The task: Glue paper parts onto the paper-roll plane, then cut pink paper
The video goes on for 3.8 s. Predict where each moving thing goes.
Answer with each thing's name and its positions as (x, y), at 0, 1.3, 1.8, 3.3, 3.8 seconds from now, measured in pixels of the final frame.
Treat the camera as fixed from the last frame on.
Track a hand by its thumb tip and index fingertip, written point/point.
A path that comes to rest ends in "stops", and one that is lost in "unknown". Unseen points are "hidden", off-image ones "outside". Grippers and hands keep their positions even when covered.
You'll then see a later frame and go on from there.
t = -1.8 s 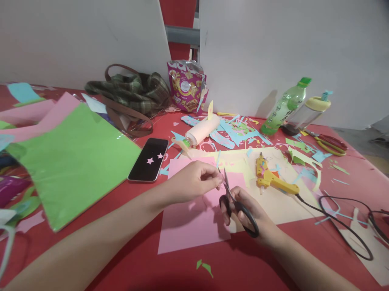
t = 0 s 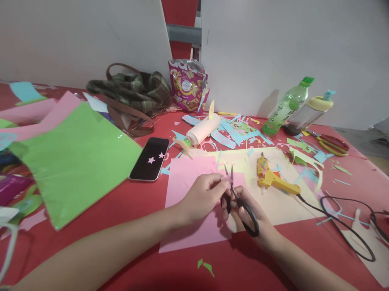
black-handled scissors: (235, 200) (235, 201) (233, 200) (245, 190) (247, 188)
small pink paper piece: (228, 179) (229, 180) (228, 179) (235, 192) (234, 192)
left hand: (231, 179)/(229, 196) (229, 180)/(229, 198) (229, 179)/(228, 197) (232, 191)/(232, 199) (230, 191)/(230, 198)
right hand: (239, 208)/(234, 203) (239, 209)/(234, 204) (236, 208)/(235, 205) (233, 197)/(247, 190) (235, 196)/(250, 189)

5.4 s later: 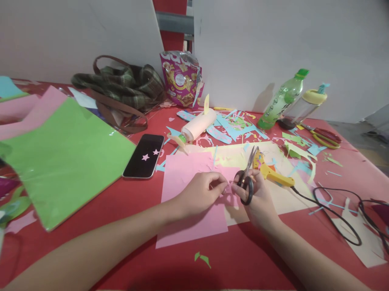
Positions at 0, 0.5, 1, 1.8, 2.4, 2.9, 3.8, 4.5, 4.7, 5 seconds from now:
black-handled scissors: (246, 177) (245, 177) (245, 179) (237, 185) (228, 195) stops
small pink paper piece: (230, 185) (230, 185) (230, 186) (221, 172) (215, 163) (217, 167) stops
left hand: (224, 185)/(227, 195) (224, 187)/(228, 194) (227, 189)/(228, 194) (218, 172)/(219, 180) (212, 160)/(210, 168) (213, 164)/(213, 173) (213, 165)/(213, 173) (215, 167)/(214, 175) stops
right hand: (234, 186)/(248, 179) (235, 186)/(248, 180) (233, 188)/(248, 181) (233, 192)/(240, 185) (234, 203)/(232, 197) stops

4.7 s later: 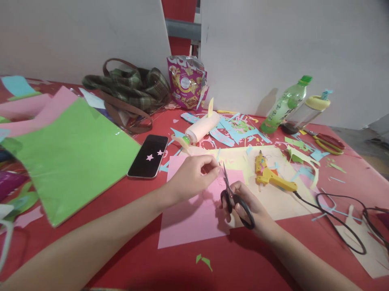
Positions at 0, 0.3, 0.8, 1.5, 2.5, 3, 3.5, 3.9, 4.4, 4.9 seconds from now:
small pink paper piece: (222, 171) (222, 171) (222, 171) (223, 174) (223, 173) (225, 175) stops
left hand: (219, 170)/(218, 177) (219, 170)/(218, 177) (219, 170)/(218, 178) (219, 173)/(218, 180) (219, 173)/(218, 181) (222, 176)/(220, 184) stops
right hand: (237, 205)/(235, 201) (236, 205)/(235, 200) (235, 204)/(235, 200) (239, 206)/(235, 199) (236, 205)/(234, 199) (245, 205)/(234, 198) (244, 205)/(229, 198) (241, 206)/(228, 200) (242, 207)/(228, 201) (243, 205)/(226, 198)

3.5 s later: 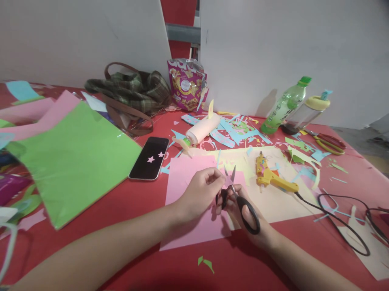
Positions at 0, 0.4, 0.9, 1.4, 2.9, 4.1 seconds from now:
right hand: (245, 207)/(230, 199) (242, 207)/(229, 201) (244, 208)/(229, 202) (244, 207)/(227, 200) (235, 209)/(226, 206) (236, 201)/(234, 196)

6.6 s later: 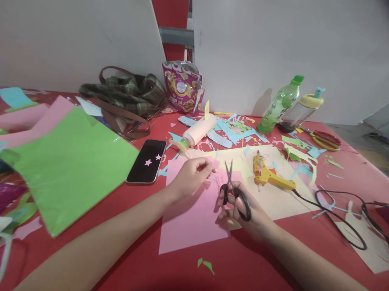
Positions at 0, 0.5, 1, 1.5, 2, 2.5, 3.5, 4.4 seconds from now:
black-handled scissors: (232, 190) (227, 196) (228, 196) (229, 196) (228, 196) (228, 196) (228, 196) (248, 183)
small pink paper piece: (215, 164) (218, 171) (221, 172) (221, 173) (221, 172) (220, 173) (221, 173) (231, 190)
left hand: (214, 166)/(213, 177) (216, 172)/(216, 182) (217, 174)/(218, 185) (218, 174)/(215, 186) (217, 174)/(216, 185) (217, 174)/(215, 185) (219, 174)/(218, 185) (226, 192)/(226, 202)
right hand: (236, 200)/(232, 193) (229, 208)/(229, 198) (235, 207)/(230, 197) (237, 208)/(228, 197) (236, 205)/(228, 198) (234, 203)/(229, 200) (232, 204)/(230, 199) (234, 193)/(245, 188)

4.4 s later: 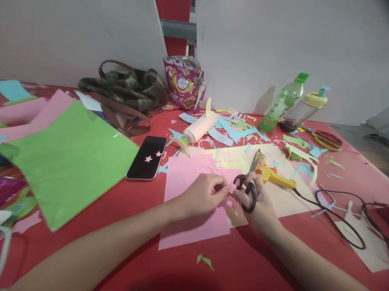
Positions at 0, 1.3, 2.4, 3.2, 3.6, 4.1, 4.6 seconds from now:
black-handled scissors: (249, 181) (241, 188) (229, 195) (229, 195) (230, 194) (230, 199) (231, 202)
small pink paper piece: (232, 188) (230, 196) (222, 170) (221, 172) (223, 174) (224, 178) (224, 181)
left hand: (226, 190)/(227, 200) (227, 198)/(220, 209) (221, 172)/(220, 182) (219, 173)/(219, 185) (221, 174)/(217, 186) (224, 178)/(220, 193) (224, 181)/(218, 196)
right hand: (235, 191)/(246, 186) (229, 197)/(242, 190) (237, 209)/(232, 197) (234, 203)/(231, 199) (236, 203)/(231, 198) (235, 207)/(228, 204) (233, 207)/(227, 207)

